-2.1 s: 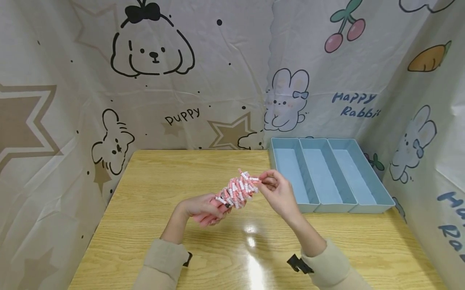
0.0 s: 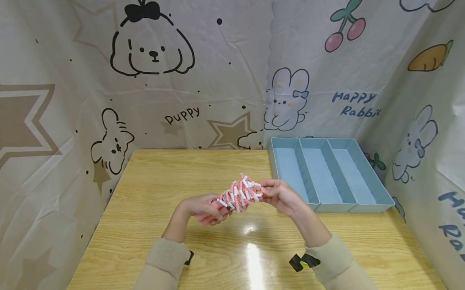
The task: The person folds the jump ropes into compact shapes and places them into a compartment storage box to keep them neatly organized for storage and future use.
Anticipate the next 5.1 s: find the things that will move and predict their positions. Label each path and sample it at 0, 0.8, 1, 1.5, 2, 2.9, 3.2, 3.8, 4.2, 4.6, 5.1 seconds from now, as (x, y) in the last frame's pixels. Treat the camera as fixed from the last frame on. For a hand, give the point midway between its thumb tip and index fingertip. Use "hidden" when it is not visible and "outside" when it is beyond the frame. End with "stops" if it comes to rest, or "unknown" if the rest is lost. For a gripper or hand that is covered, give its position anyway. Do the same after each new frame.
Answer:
right hand: (257, 186) (254, 182) (253, 181) (255, 181) (256, 178) (257, 177) (257, 176) (250, 181) (247, 185) (246, 188) (249, 185)

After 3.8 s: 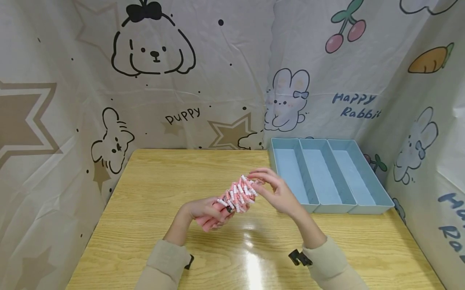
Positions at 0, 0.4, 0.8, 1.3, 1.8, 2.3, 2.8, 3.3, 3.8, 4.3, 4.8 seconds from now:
pink and white beaded jump rope: (230, 204) (231, 205) (230, 208) (233, 207) (236, 200) (247, 191) (258, 185) (272, 180) (283, 172) (289, 170) (293, 172)
left hand: (228, 215) (228, 218) (228, 220) (230, 220) (235, 212) (250, 203) (263, 195) (276, 189) (289, 182) (295, 179) (299, 179)
right hand: (251, 181) (248, 185) (247, 188) (250, 185) (273, 173) (288, 170) (304, 169) (309, 173) (312, 179) (311, 183) (311, 186)

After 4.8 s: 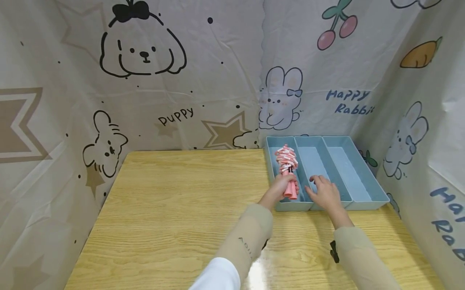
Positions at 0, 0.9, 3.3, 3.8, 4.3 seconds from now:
pink and white beaded jump rope: (288, 170) (289, 177) hidden (284, 179) (284, 179)

